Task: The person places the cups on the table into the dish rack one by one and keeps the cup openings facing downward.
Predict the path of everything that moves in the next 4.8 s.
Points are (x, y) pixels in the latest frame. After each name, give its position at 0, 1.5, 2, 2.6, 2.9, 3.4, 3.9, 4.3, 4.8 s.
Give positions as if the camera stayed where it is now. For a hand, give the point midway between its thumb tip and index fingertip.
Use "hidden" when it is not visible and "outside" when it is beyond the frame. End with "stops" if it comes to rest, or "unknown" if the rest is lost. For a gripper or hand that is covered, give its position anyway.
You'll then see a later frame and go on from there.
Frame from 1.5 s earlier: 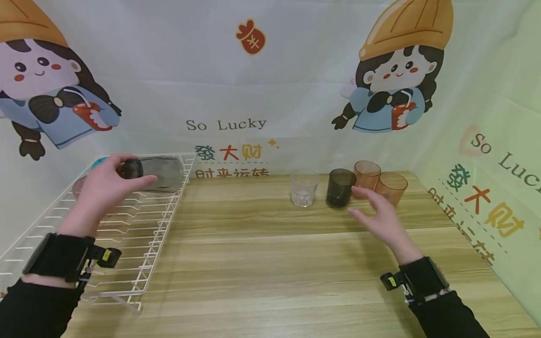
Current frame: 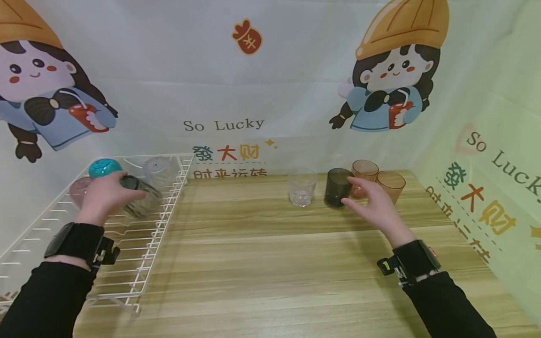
faceted smoky gray glass: (142, 197) (148, 202) (147, 204) stops
left hand: (140, 183) (154, 186) (153, 175) (155, 170) (158, 168) (176, 176) (200, 183) (216, 187) (232, 191)

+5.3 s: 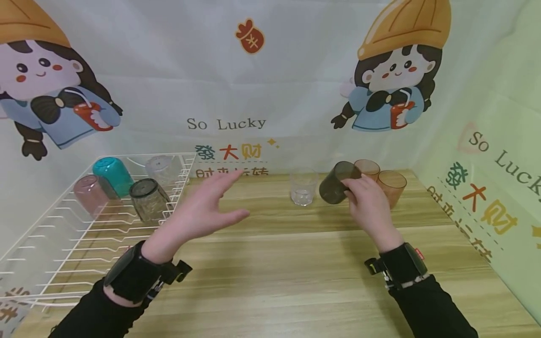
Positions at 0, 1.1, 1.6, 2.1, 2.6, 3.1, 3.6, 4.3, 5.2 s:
tall dark translucent cup: (338, 183) (306, 180) (293, 183) (286, 181) (283, 182) (281, 183) (276, 184) (269, 181) (250, 167)
left hand: (242, 189) (256, 186) (261, 186) (263, 182) (265, 183) (265, 184) (261, 185) (253, 181) (235, 167)
right hand: (333, 186) (312, 187) (302, 191) (298, 190) (296, 189) (295, 189) (294, 187) (295, 190) (304, 191)

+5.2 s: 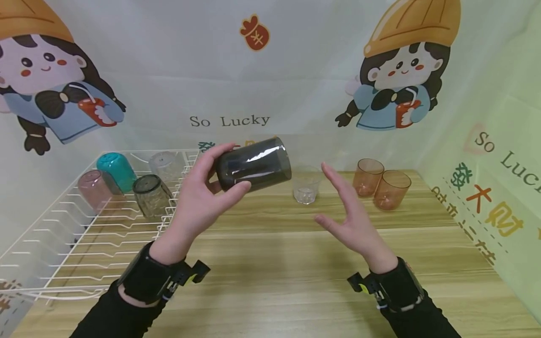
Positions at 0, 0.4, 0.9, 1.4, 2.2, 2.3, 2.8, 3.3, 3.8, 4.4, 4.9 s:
tall dark translucent cup: (254, 165) (244, 164) (228, 166) (208, 164) (183, 164) (180, 163) (159, 163) (143, 164) (125, 171) (103, 179) (100, 189)
left hand: (238, 165) (229, 164) (213, 165) (194, 163) (171, 160) (168, 159) (148, 159) (133, 158) (119, 164) (103, 173) (102, 183)
right hand: (308, 190) (314, 189) (322, 190) (332, 190) (345, 190) (347, 190) (355, 189) (359, 189) (363, 189) stops

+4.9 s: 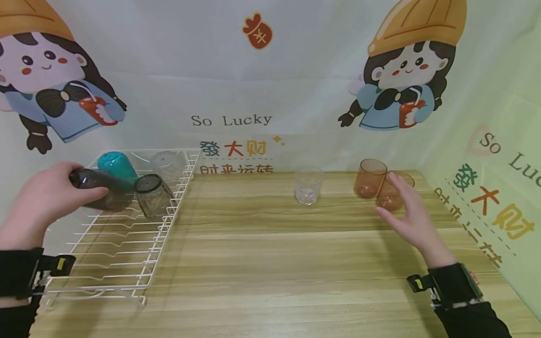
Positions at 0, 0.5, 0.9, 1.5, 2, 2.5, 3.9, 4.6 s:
tall dark translucent cup: (101, 190) (102, 202) (98, 212) (89, 217) (86, 218) (85, 220) (85, 219) (81, 219)
left hand: (103, 183) (104, 195) (105, 200) (96, 210) (91, 212) (91, 211) (89, 203) (89, 197)
right hand: (368, 191) (371, 190) (372, 187) (375, 184) (373, 183) (372, 181) (372, 181) (371, 186)

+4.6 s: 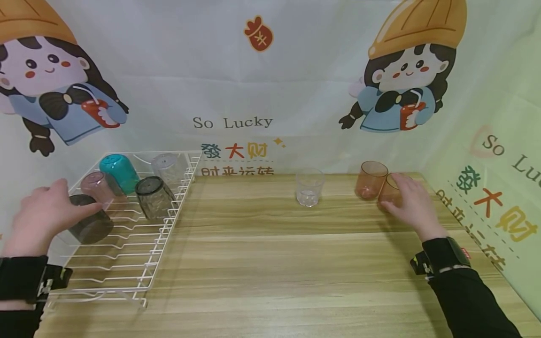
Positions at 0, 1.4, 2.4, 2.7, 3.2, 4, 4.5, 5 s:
orange-pink translucent cup: (391, 192) (394, 194) (388, 193) (379, 190) (363, 186) (342, 182) (330, 181) (317, 180)
left hand: (91, 198) (106, 184) (154, 176) (167, 176) (186, 176) unknown
right hand: (372, 187) (380, 196) (374, 195) (369, 193) (356, 187) (340, 188) (329, 187) (318, 187)

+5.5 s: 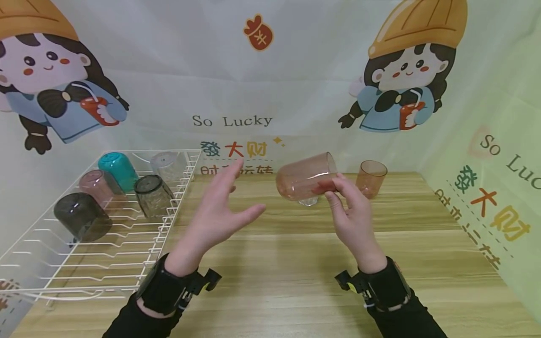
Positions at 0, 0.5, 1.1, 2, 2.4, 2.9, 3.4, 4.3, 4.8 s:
orange-pink translucent cup: (307, 177) (295, 180) (289, 184) (283, 185) (282, 184) (273, 180) (265, 175) (243, 172) (223, 172)
left hand: (249, 182) (261, 184) (268, 184) (264, 182) (261, 181) (254, 177) (247, 174) (225, 170) (207, 168)
right hand: (312, 187) (304, 190) (301, 193) (303, 194) (305, 193) (308, 193) (313, 193) (323, 196) (326, 197)

